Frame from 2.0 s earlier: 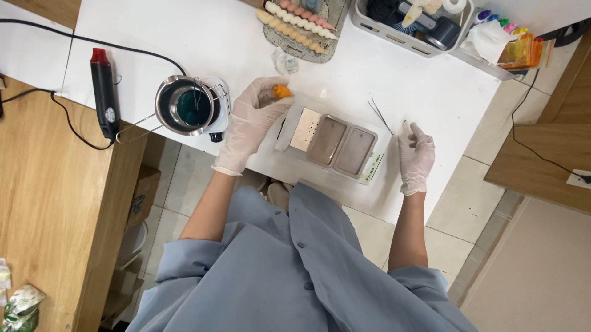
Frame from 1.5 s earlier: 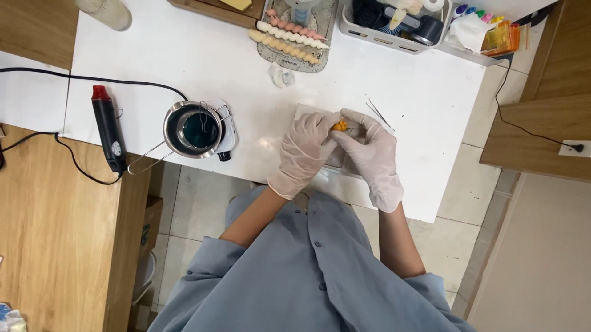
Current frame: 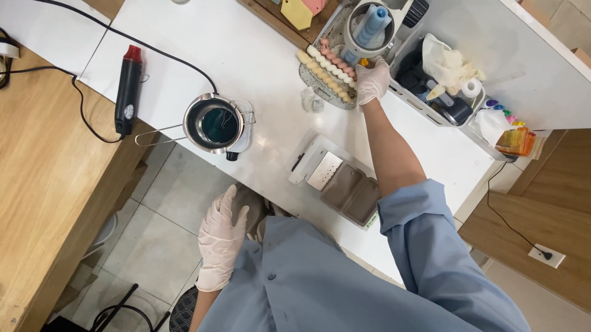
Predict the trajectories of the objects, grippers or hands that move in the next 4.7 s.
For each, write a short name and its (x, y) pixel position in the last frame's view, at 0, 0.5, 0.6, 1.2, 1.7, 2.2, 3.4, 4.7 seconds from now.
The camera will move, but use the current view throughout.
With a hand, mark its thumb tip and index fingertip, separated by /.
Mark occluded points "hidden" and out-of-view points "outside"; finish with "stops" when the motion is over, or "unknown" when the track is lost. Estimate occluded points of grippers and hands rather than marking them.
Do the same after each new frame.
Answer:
small orange flower-shaped piece: (364, 63) (355, 38) (355, 38) (355, 38) (355, 38) (355, 38) hidden hidden
steel melting pot with wire handle: (214, 123) (214, 123) (214, 123) (160, 59) (165, 57) (165, 102) (276, 180) (283, 175)
small metal spoon: (224, 119) (224, 119) (224, 119) (224, 119) (224, 119) hidden (298, 149) (308, 160)
left hand: (245, 209)/(233, 186) (207, 167)/(193, 141) (176, 137)/(163, 112) (156, 67)/(170, 95) (176, 80)/(170, 108) (178, 129)/(167, 152) (263, 207)/(258, 212) (266, 203)/(258, 209)
right hand: (358, 65)/(368, 61) (373, 78)/(377, 71) (386, 97)/(387, 88) (234, 114)/(245, 100) (210, 115)/(224, 100) (235, 102)/(261, 73) (317, 178)/(312, 168) (348, 172)/(335, 169)

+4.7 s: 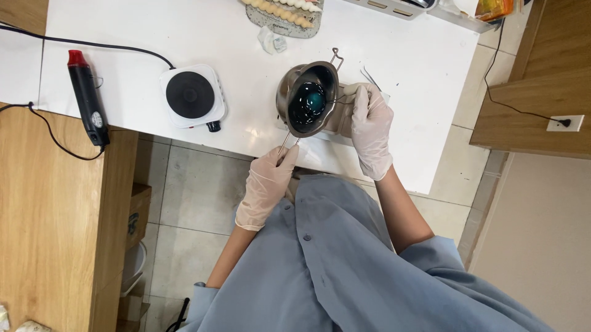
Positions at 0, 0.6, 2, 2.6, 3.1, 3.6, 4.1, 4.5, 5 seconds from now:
steel melting pot with wire handle: (307, 98) (304, 94) (294, 85) (302, 91) (305, 94) (304, 93) (305, 92) (309, 91) (316, 94)
small metal spoon: (315, 101) (318, 100) (335, 99) (314, 88) (314, 84) (317, 83) (320, 84) (329, 85) hidden
left hand: (296, 151)/(290, 162) (293, 147)/(290, 159) (285, 142)/(279, 143) (293, 143)/(284, 146) stops
right hand: (360, 87)/(346, 92) (365, 85)/(351, 92) (370, 109)/(363, 105) (359, 88)/(348, 88) (356, 86)/(346, 83) (360, 85)/(349, 82) (362, 83)/(351, 80) (365, 84)/(353, 80) (360, 93)/(357, 84)

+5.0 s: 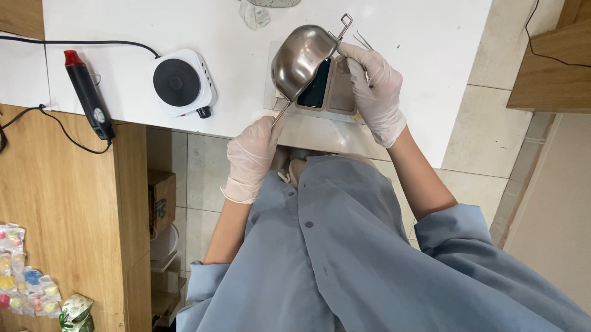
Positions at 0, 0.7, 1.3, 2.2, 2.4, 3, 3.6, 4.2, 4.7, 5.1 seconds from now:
right hand: (348, 58)/(343, 47) (354, 64)/(347, 56) (352, 67)/(348, 58) (352, 79)/(346, 68) (352, 81)/(345, 71) (350, 77)/(341, 67) (354, 88)/(345, 76) (348, 71)/(342, 60) (351, 83)/(345, 72) (349, 76)/(343, 67)

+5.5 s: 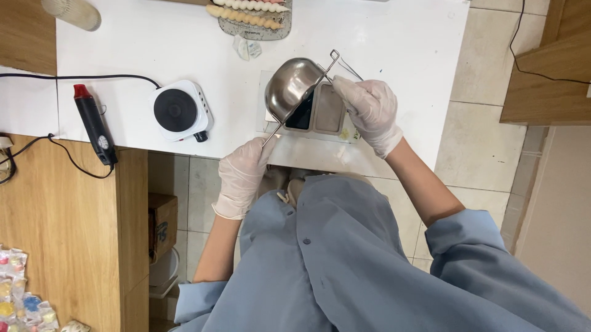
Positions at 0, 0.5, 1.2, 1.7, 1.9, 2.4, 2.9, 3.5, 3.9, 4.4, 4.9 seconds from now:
steel melting pot with wire handle: (293, 89) (294, 87) (294, 89) (285, 87) (282, 85) (272, 88) (227, 103) (65, 101) (33, 50) (87, 42) (89, 89)
small metal spoon: hidden (302, 104) (301, 101) (300, 98) (305, 99) (300, 105) (271, 99) (181, 99) (152, 82) (148, 54) (153, 74)
left hand: (273, 143)/(265, 145) (259, 155)/(273, 134) (259, 160)/(273, 132) (257, 157)/(269, 134) (257, 158)/(269, 132) (257, 153)/(266, 135) (258, 142)/(260, 156) (185, 138)/(207, 152) (167, 116)/(185, 126) (182, 117)/(200, 125) (159, 108)/(175, 109)
right hand: (343, 97)/(333, 87) (331, 122)/(319, 112) (334, 100)/(326, 90) (341, 118)/(332, 109) (347, 121)/(339, 111) (339, 126)/(329, 115) (326, 112)/(319, 96) (209, 124)/(203, 121) (175, 105)/(172, 103) (173, 99)/(170, 100) (205, 104)/(206, 96)

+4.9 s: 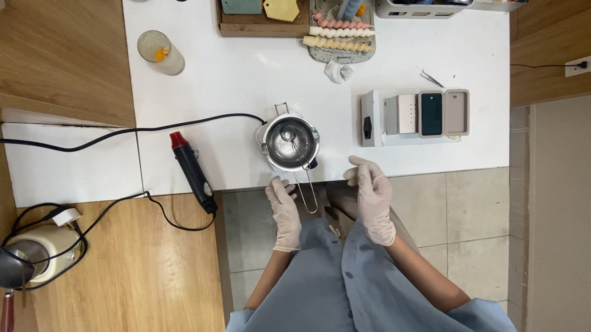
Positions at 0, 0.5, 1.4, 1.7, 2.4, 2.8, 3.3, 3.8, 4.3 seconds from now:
crumpled stained tissue: (343, 73) (343, 73) (343, 73) (343, 73) (343, 73) (343, 73) (343, 73) (343, 73) (311, 80)
left hand: (277, 182)/(282, 178) (223, 200)/(208, 201) (299, 260)/(271, 285) (306, 263)/(283, 297) (273, 219)/(238, 230) (262, 214)/(225, 220) (241, 233)/(206, 244) (266, 233)/(240, 239) (302, 221)/(282, 226)
right hand: (357, 169)/(347, 162) (348, 169)/(337, 163) (346, 186)/(334, 182) (348, 183)/(335, 179) (355, 196)/(347, 185) (355, 205)/(351, 195) (347, 185)/(343, 173) (333, 59)/(328, 53) (313, 72)/(317, 69)

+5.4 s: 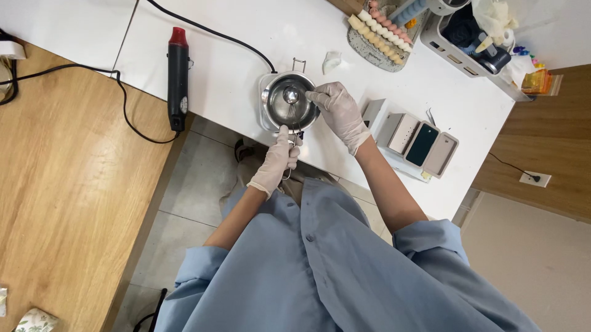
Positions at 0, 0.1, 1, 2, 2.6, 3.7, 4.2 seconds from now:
crumpled stained tissue: (312, 96) (311, 96) (323, 121) (339, 117) (328, 137) (318, 126) (316, 145)
left hand: (283, 127)/(298, 146) (283, 127)/(297, 146) (287, 130)/(299, 150) (309, 129)/(317, 121) (302, 126)/(304, 127) (306, 130)/(304, 124) (299, 139)/(308, 138)
right hand: (314, 104)/(307, 94) (315, 104)/(308, 94) (320, 123)/(317, 116) (341, 120)/(331, 113) (338, 140)/(327, 131) (325, 133)/(316, 126) (335, 138)/(315, 139)

